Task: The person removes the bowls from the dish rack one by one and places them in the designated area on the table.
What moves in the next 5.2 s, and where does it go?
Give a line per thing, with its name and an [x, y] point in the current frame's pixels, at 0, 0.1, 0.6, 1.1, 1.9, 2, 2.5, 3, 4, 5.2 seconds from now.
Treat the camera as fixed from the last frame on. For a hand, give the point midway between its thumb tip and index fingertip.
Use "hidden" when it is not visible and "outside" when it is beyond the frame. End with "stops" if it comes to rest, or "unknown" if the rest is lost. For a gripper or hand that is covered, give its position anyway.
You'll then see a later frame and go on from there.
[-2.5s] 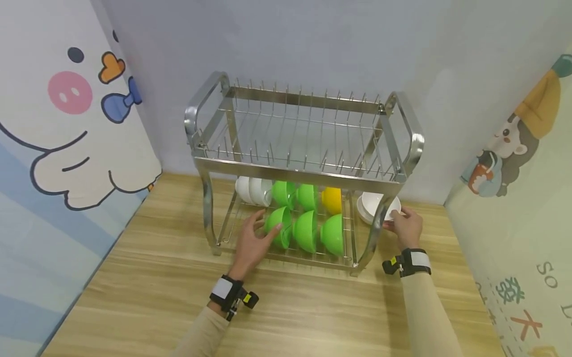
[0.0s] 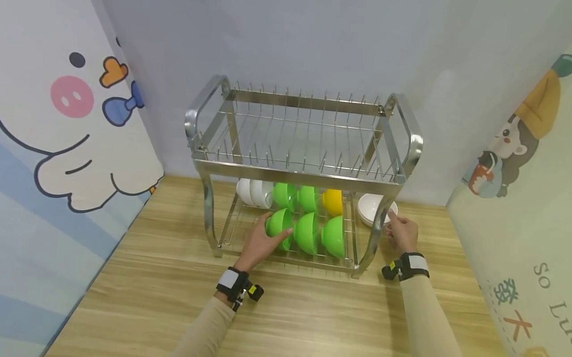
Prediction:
green plastic bowl: [281, 228] [281, 228] [280, 228] [282, 227] [277, 223] [275, 223] [269, 222] [263, 227] [267, 238] [283, 260]
left hand: [278, 218] [279, 218] [279, 219] [281, 219] [275, 217] [273, 217] [266, 215] [260, 218] [263, 225] [273, 243]
right hand: [382, 212] [382, 212] [385, 215] [386, 215] [388, 215] [389, 215] [389, 215] [392, 216] [388, 223] [339, 256]

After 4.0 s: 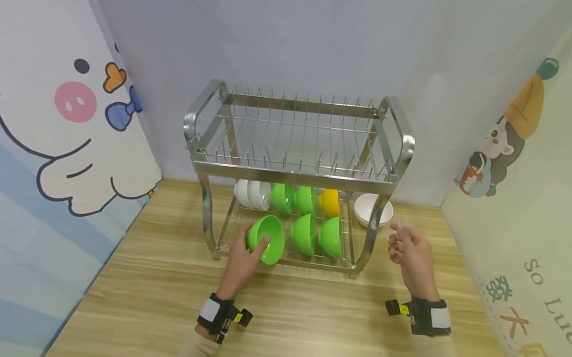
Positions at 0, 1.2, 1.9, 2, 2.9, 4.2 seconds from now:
green plastic bowl: [265, 239] [281, 260] [291, 278] [293, 280] [298, 285] [343, 268]
left hand: [261, 226] [271, 243] [279, 258] [280, 260] [283, 265] [281, 249]
right hand: [384, 222] [336, 256] [303, 264] [303, 267] [308, 273] [351, 261]

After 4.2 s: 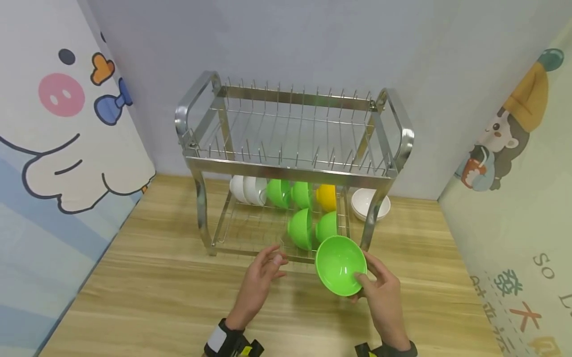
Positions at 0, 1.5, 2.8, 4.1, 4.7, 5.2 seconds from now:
green plastic bowl: [341, 265] [409, 238] [387, 204] [372, 201] stops
left hand: [278, 246] [284, 227] [288, 227] [294, 230] [294, 226] [297, 223]
right hand: [349, 258] [415, 237] [391, 208] [377, 200] stops

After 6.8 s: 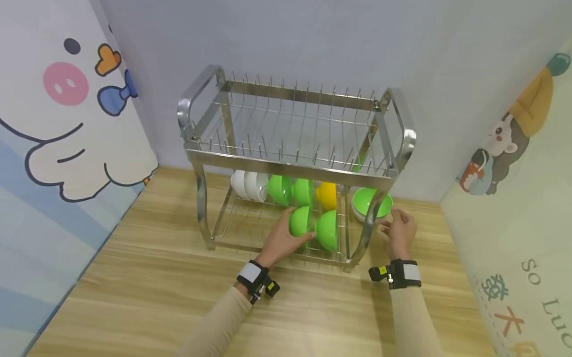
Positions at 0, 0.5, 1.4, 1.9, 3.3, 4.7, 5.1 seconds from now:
green plastic bowl: [300, 224] [298, 222] [281, 223] [282, 228] [300, 270] [311, 276] [328, 273]
left hand: [301, 218] [299, 214] [276, 212] [275, 215] [291, 253] [299, 256] [300, 244]
right hand: [384, 205] [387, 206] [388, 211] [378, 223] [314, 262] [321, 267] [338, 265]

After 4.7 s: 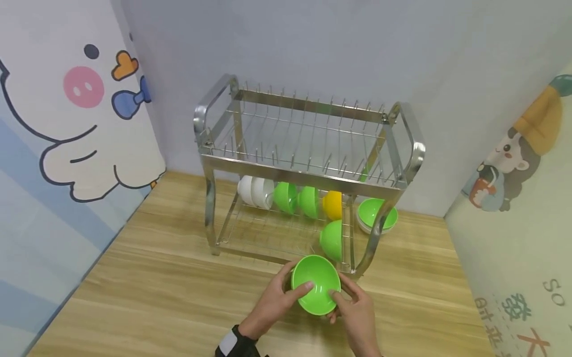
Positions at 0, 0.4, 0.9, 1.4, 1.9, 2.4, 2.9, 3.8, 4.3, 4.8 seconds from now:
green plastic bowl: [316, 285] [334, 282] [357, 280] [392, 275] [407, 258] [411, 230] [398, 220] [380, 212] stops
left hand: [304, 263] [306, 251] [305, 236] [312, 231] [315, 229] [324, 229] [328, 228] stops
right hand: [326, 275] [343, 274] [366, 273] [397, 269] [411, 254] [415, 231] [402, 222] [385, 212] stops

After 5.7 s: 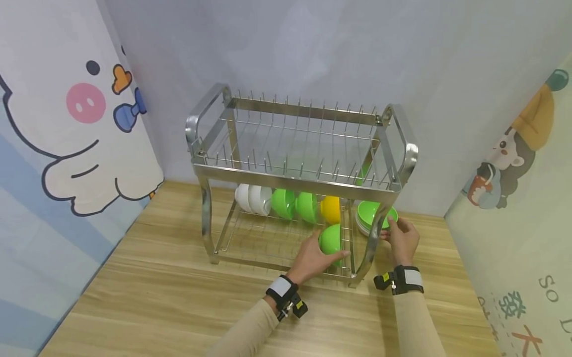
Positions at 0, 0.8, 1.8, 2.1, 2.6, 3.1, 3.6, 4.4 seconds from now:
green plastic bowl: [331, 243] [329, 242] [319, 240] [311, 239] [305, 247] [304, 258] [309, 275] [316, 282]
left hand: [331, 237] [332, 236] [322, 234] [313, 233] [298, 237] [293, 248] [295, 263] [301, 271]
right hand: [382, 213] [385, 215] [392, 220] [392, 226] [388, 237] [356, 251] [327, 265] [324, 272]

